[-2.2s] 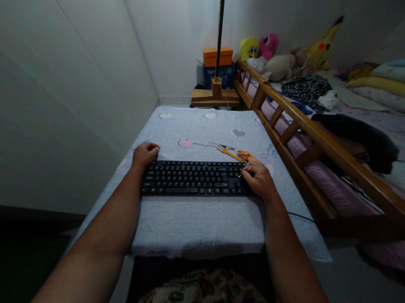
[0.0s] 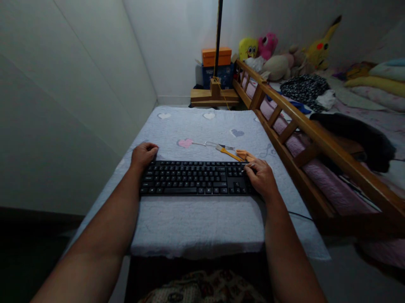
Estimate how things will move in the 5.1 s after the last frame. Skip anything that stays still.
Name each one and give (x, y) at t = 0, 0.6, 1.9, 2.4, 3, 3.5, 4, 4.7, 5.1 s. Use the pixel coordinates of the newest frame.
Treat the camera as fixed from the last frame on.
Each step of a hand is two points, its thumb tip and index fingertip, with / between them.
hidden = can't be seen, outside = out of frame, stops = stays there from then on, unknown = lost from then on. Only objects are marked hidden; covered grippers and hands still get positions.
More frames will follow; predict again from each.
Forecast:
right hand: (245, 166)/(243, 171) (246, 168)/(245, 174) (244, 167)/(242, 172) (240, 168)/(238, 172) (240, 166)/(236, 168) (240, 165)/(235, 167) (240, 167)/(238, 171) (239, 162)/(238, 167) (239, 163)/(238, 166)

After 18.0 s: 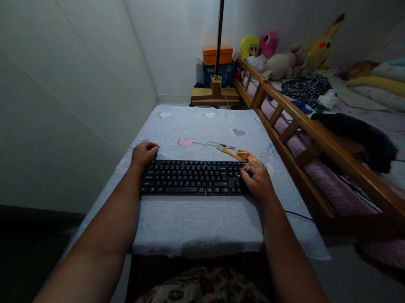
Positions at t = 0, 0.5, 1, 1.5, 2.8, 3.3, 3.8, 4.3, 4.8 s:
small thin white-tipped cleaning tool: (240, 173) (239, 173) (239, 173) (240, 172) (235, 170) (235, 168) (235, 167) (234, 164) (229, 164)
right hand: (242, 170)/(240, 175) (240, 170)/(238, 176) (240, 170)/(238, 175) (242, 169)/(240, 173) (237, 168)/(234, 172) (235, 165)/(234, 170) (235, 163)/(234, 169) (235, 162)/(232, 166) (231, 162)/(228, 166)

